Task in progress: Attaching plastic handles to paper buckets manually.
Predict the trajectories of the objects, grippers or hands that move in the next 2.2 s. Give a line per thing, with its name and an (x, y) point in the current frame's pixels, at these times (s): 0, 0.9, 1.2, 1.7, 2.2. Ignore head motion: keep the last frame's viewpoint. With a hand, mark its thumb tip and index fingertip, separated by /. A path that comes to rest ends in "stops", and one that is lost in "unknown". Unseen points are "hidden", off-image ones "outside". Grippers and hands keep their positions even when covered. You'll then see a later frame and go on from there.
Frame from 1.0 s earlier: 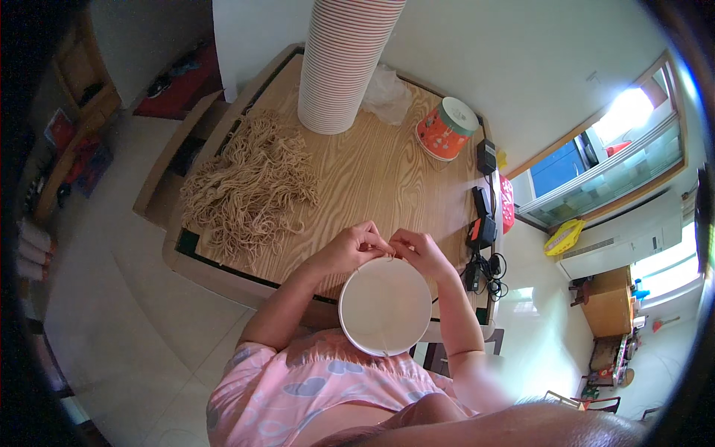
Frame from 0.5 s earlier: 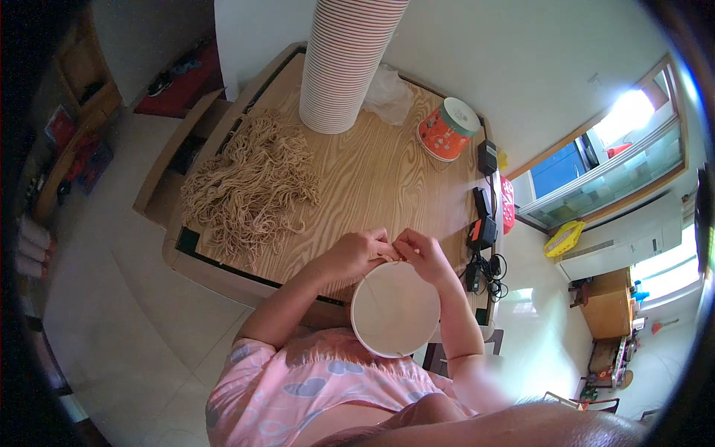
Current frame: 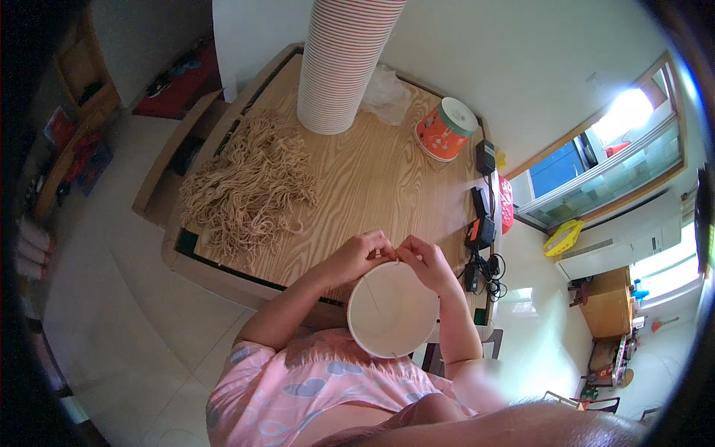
left hand: (391, 262)/(392, 258) (392, 249)/(392, 255) (390, 247)/(390, 254) (390, 249)/(391, 251) (385, 243)/(387, 244)

